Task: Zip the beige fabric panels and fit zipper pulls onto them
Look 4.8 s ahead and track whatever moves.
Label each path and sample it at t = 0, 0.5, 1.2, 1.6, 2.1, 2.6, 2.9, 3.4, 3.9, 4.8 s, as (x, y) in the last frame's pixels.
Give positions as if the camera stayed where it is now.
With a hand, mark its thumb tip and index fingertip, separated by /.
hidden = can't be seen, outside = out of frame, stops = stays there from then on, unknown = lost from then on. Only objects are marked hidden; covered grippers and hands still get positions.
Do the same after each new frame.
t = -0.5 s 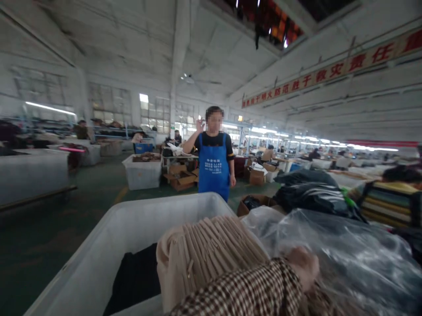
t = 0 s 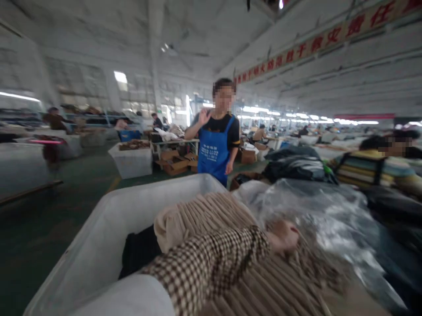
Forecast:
stack of beige zippered panels: (264, 288) (264, 288) (264, 288) (264, 288) (264, 288) (264, 288) (264, 288) (264, 288) (264, 288) outside
left hand: (313, 240)/(310, 238) outside outside/(326, 315) outside/(322, 315) outside/(320, 313) outside/(319, 314) outside/(319, 315) outside/(317, 308) outside outside

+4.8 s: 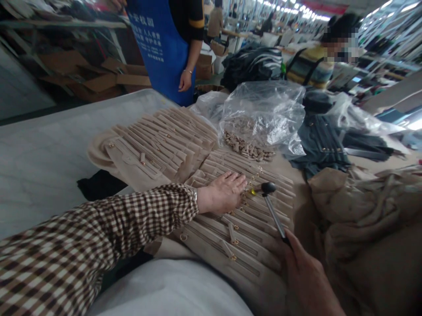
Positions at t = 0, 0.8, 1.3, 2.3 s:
black-handled mallet: (280, 226) (281, 235) (276, 229) (283, 244)
stack of beige zippered panels: (237, 215) (238, 202) stops
left hand: (241, 197)/(246, 183) (250, 188)/(255, 173) (239, 202)/(244, 187) (237, 204)/(242, 184)
right hand: (286, 247)/(281, 232) (285, 253)/(282, 241) (285, 246)/(282, 232) (284, 268)/(279, 251)

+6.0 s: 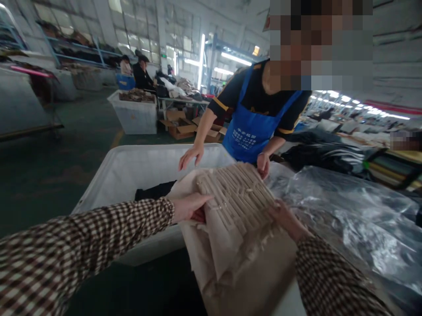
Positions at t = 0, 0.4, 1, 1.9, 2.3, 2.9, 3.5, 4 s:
stack of beige zippered panels: (234, 215) (253, 226) (317, 264) stops
right hand: (270, 202)/(271, 195) (286, 260)/(285, 237) unknown

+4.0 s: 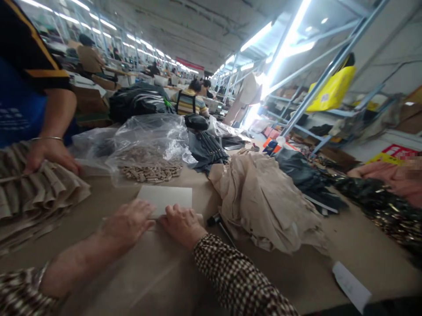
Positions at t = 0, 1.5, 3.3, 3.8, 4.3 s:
beige zippered fabric panel: (152, 272) outside stops
beige zippered fabric panel: (270, 202) (218, 215) (94, 304) (178, 198) (164, 283)
left hand: (151, 228)/(155, 215) (205, 184)/(201, 179) unknown
right hand: (160, 223)/(167, 217) (210, 188)/(208, 193) (169, 215)/(161, 214) (209, 173)/(219, 178) (184, 219)/(187, 215)

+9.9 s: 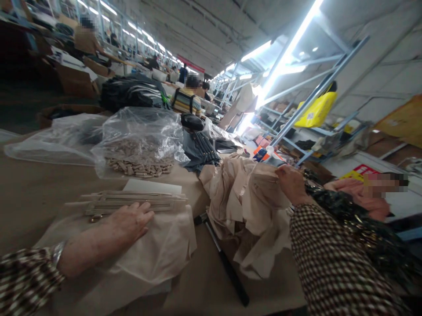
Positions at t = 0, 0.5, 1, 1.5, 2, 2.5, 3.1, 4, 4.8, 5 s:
beige zippered fabric panel: (267, 200) (230, 171) (206, 245) outside (136, 261) (125, 260) (127, 261) (127, 261) hidden hidden
beige zippered fabric panel: hidden hidden hidden hidden (240, 203) (240, 203) (248, 231) outside (129, 270) (101, 287)
left hand: (144, 223)/(152, 218) (217, 175)/(225, 169) (205, 167)/(203, 161) (49, 309)/outside (128, 212)/(118, 214) (135, 223)/(145, 214) (137, 259)/(149, 223) (96, 260)/(84, 271) (136, 229)/(140, 226) (139, 243)/(149, 228)
right hand: (279, 169)/(278, 172) (252, 137)/(252, 137) (221, 135)/(215, 116) (162, 307)/(118, 282) (161, 213)/(169, 218) (156, 209)/(165, 208) (264, 214)/(266, 216) (171, 271)/(172, 252) (167, 213)/(171, 213) (145, 239)/(144, 234)

